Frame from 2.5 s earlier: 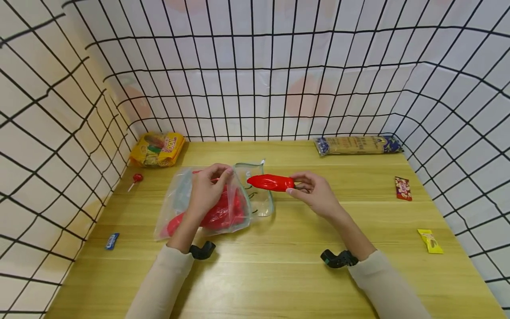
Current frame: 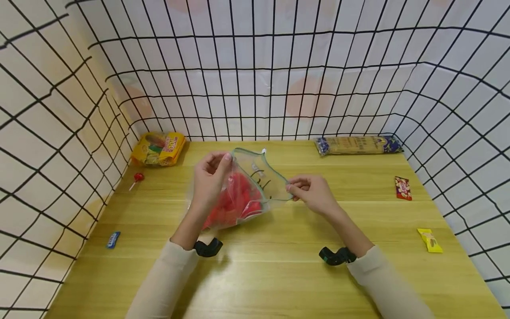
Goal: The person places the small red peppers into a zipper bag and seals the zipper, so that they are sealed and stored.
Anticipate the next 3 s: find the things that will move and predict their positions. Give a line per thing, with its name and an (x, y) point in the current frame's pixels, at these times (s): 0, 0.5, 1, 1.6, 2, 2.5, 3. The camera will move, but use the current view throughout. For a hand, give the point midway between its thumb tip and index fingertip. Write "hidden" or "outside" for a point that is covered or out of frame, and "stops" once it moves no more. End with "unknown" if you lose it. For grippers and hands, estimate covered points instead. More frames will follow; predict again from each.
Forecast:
clear zipper bag of red peppers: (235, 192) (266, 176) (267, 183) (261, 184) (269, 186) (265, 180) (265, 179)
left hand: (234, 156) (255, 138) (227, 128) (244, 122) (255, 125) (225, 121) (211, 126)
right hand: (290, 186) (300, 124) (289, 129) (271, 119) (264, 127) (303, 138) (337, 142)

